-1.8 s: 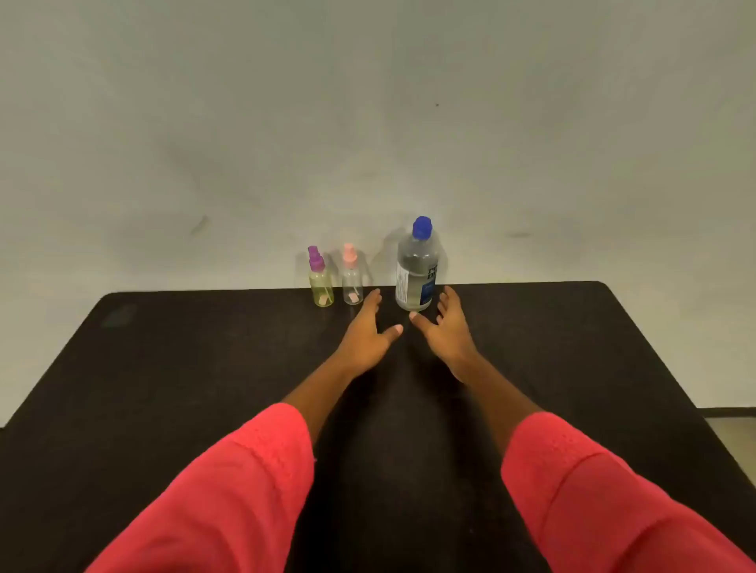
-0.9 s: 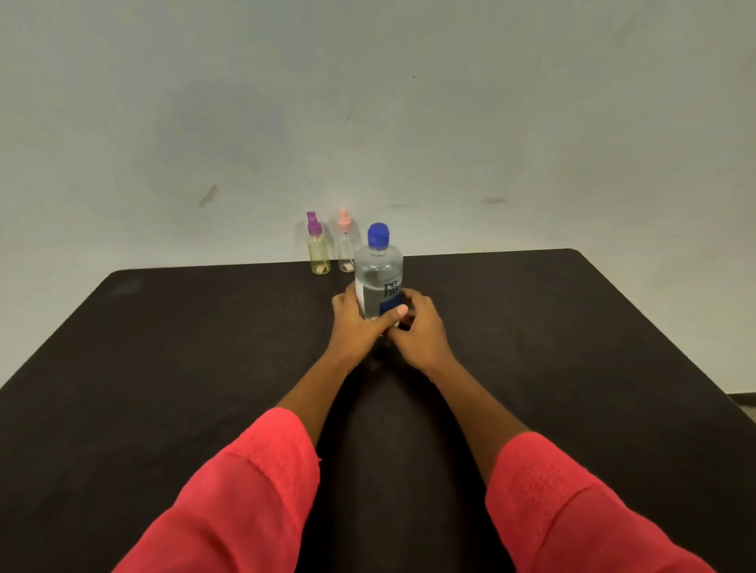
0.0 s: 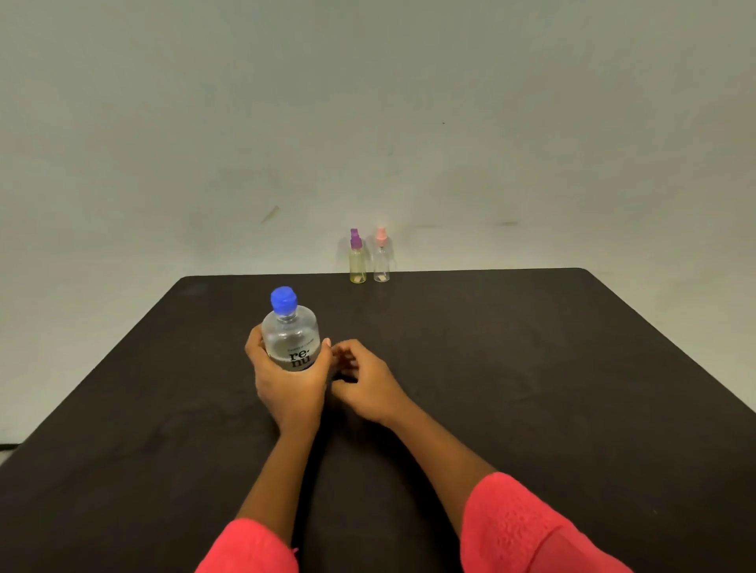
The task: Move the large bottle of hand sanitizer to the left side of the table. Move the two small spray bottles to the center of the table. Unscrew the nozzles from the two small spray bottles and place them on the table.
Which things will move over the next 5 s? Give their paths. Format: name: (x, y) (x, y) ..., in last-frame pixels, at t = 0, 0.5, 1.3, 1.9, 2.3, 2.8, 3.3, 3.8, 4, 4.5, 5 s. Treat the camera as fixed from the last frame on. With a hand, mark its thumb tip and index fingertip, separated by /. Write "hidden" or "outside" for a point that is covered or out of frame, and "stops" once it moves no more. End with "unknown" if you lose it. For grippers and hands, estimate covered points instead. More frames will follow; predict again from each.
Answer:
large clear bottle with blue label: (294, 347) (293, 342) (301, 319) stops
small yellow-tinted bottle: (358, 265) (358, 265) (358, 265) (370, 266) (389, 297) (419, 359) (412, 347) stops
small clear bottle: (382, 263) (382, 263) (382, 260) (387, 264) (408, 295) (440, 352) (434, 347) (432, 351) (432, 348) (437, 368) (427, 363)
pink spray nozzle: (382, 236) (382, 236) (381, 235) (387, 242) (408, 270) (441, 316) (434, 314) (434, 311) (437, 309) (439, 323) (514, 246)
purple spray nozzle: (356, 239) (356, 239) (356, 239) (367, 246) (386, 275) (415, 321) (406, 312) stops
blue bottle cap: (283, 300) (283, 301) (293, 266) stops
left hand: (328, 341)/(268, 322) (331, 336)/(261, 313) (379, 270)/(359, 245) (374, 266)/(361, 254) (395, 302)/(385, 281) (420, 361)/(415, 339) (413, 349)/(393, 319) (412, 360)/(387, 325) (442, 369)/(419, 331) (460, 367)/(424, 334) (442, 369)/(421, 340)
right hand: (332, 385)/(329, 356) (360, 285)/(408, 273) (374, 272)/(386, 256) (384, 274)/(389, 260) (404, 306)/(409, 289) (429, 360)/(442, 341) (419, 357)/(436, 341) (425, 323)/(445, 289) (430, 318)/(435, 303) (425, 329)/(433, 325) (490, 248)/(490, 247)

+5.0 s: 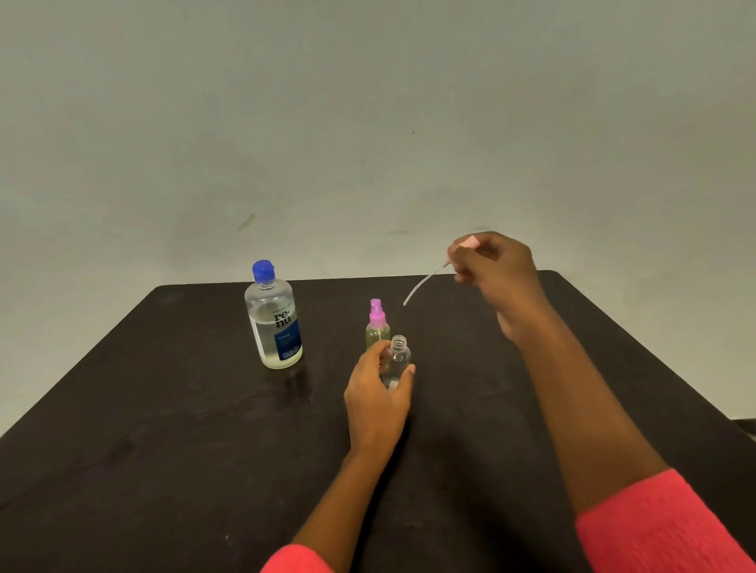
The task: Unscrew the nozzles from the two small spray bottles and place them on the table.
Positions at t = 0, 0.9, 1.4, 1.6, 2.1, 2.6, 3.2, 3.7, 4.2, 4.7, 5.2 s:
small yellow-tinted bottle: (377, 337) (377, 337) (377, 337) (376, 348) (389, 361) (366, 371) (368, 368) (366, 366) (364, 368) (368, 368) (370, 369)
small clear bottle: (396, 363) (345, 356) (338, 345) stops
pink spray nozzle: (468, 246) (464, 367) (457, 373) stops
purple spray nozzle: (377, 312) (377, 312) (377, 312) (381, 313) (395, 324) (389, 335) (404, 337) (404, 337) (397, 338) (399, 337) (403, 335)
left hand: (412, 368)/(391, 341) (362, 354)/(338, 340) (352, 350)/(324, 326) (357, 353)/(330, 328) (379, 374)/(344, 335) (384, 376)/(363, 348) (380, 382)/(366, 344) (379, 381)/(365, 344) (379, 378)/(364, 344) (383, 375)/(370, 343) (388, 373)/(373, 342)
right hand: (451, 250)/(452, 248) (457, 368)/(470, 356) (364, 325)/(379, 289) (368, 327)/(378, 311) (378, 337)/(389, 330) (371, 324)/(379, 323) (377, 333)/(380, 328) (376, 335)/(385, 345) (383, 347)/(383, 342) (379, 346)/(381, 332) (390, 344)/(387, 342)

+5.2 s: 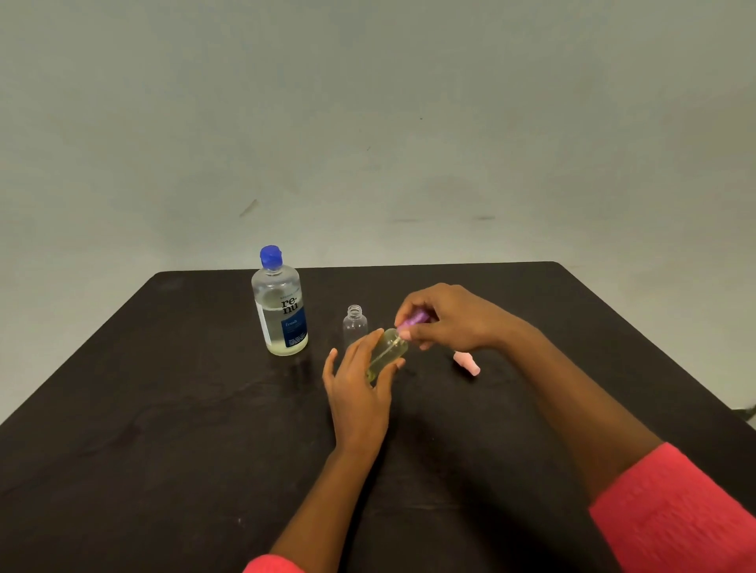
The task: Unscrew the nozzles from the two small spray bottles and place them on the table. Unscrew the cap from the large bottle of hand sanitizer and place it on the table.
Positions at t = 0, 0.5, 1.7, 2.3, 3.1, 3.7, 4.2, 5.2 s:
large clear bottle with blue label: (280, 311) (280, 311) (280, 311) (280, 311) (281, 311) (293, 342) stops
small yellow-tinted bottle: (386, 353) (378, 349) (407, 329) (396, 339) stops
purple spray nozzle: (415, 321) (474, 283) (483, 343) (481, 345) stops
blue bottle cap: (270, 256) (270, 256) (270, 256) (270, 256) (271, 259) (282, 279) (276, 278) (512, 319)
left hand: (396, 360)/(382, 329) (392, 354)/(370, 327) (414, 344)/(387, 316) (404, 352)/(379, 327) (302, 293)/(264, 265) (313, 326)/(268, 286) (317, 323)/(267, 286) (316, 328)/(274, 289)
right hand: (400, 330)/(396, 329) (466, 301)/(455, 284) (473, 338)/(481, 337) (475, 334)/(480, 338) (338, 248)/(342, 234) (276, 293)/(268, 276) (272, 284)/(274, 275) (506, 322)/(518, 306)

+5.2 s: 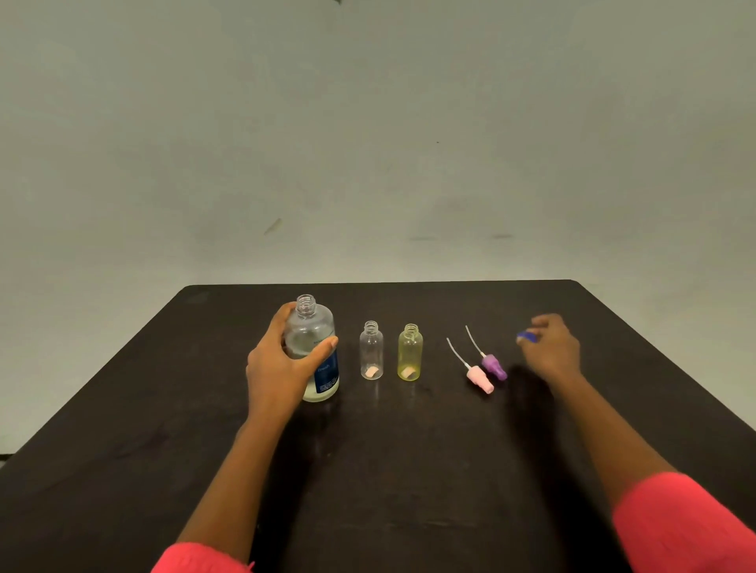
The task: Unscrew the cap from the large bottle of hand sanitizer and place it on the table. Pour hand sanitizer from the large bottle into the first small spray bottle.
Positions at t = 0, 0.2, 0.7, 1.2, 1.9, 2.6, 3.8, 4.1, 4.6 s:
large clear bottle with blue label: (312, 352) (312, 352) (314, 364) (371, 379) (465, 366) (461, 366) (445, 366) stops
small yellow-tinted bottle: (410, 353) (410, 353) (410, 353) (410, 353) (410, 353) (389, 377) (369, 377) stops
left hand: (335, 341)/(296, 304) (334, 342)/(295, 303) (337, 353)/(296, 312) (403, 373)/(356, 340) (423, 354)/(399, 304) (403, 383)/(383, 353) (392, 384)/(375, 351) stops
right hand: (522, 340)/(534, 324) (529, 355)/(543, 341) (430, 317)/(433, 293) (358, 400)/(368, 337) (446, 380)/(464, 325) (438, 360)/(463, 321) (421, 392)/(427, 326) (425, 392)/(427, 327) (427, 389)/(424, 324)

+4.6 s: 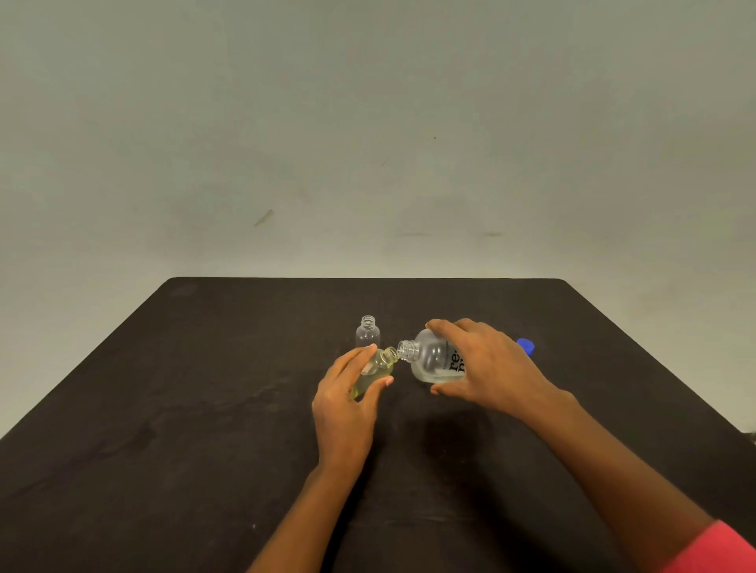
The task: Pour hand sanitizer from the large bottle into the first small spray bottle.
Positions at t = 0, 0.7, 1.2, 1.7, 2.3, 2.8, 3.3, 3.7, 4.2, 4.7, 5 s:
right hand: (426, 384)/(423, 318) (428, 382)/(422, 315) (426, 380)/(419, 312) (426, 380)/(417, 312) (427, 379)/(417, 312) (430, 380)/(419, 313) (429, 378)/(420, 311) (431, 376)/(420, 311) (431, 377)/(420, 311) (419, 383)/(421, 318) (412, 368)/(424, 313)

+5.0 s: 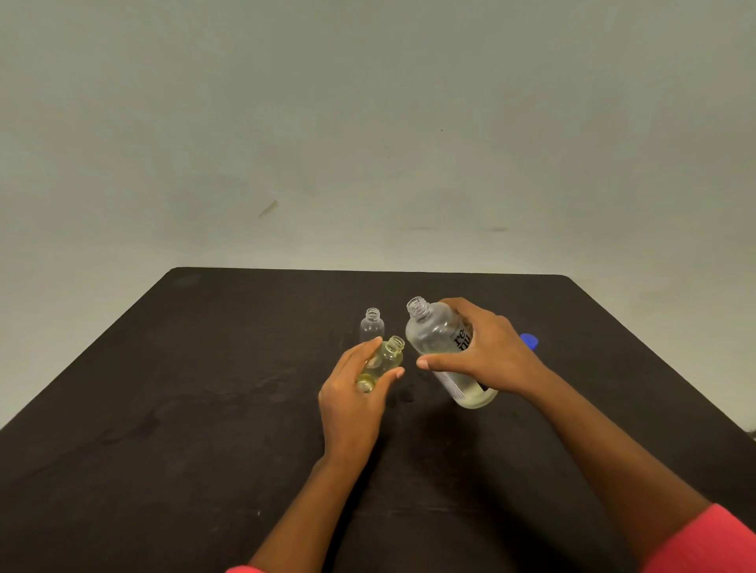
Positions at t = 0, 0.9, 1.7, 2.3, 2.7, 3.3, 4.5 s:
large clear bottle with blue label: (450, 353) (443, 350) (440, 333) (438, 330) (437, 328) stops
small yellow-tinted bottle: (380, 365) (372, 357) stops
left hand: (402, 371)/(380, 339) (390, 360)/(371, 334) (385, 355)/(367, 321) stops
right hand: (416, 362)/(429, 308) (414, 373)/(422, 312) (424, 364)/(419, 297) (423, 360)/(415, 295) (422, 359)/(412, 292) (425, 355)/(411, 289) (424, 352)/(408, 286)

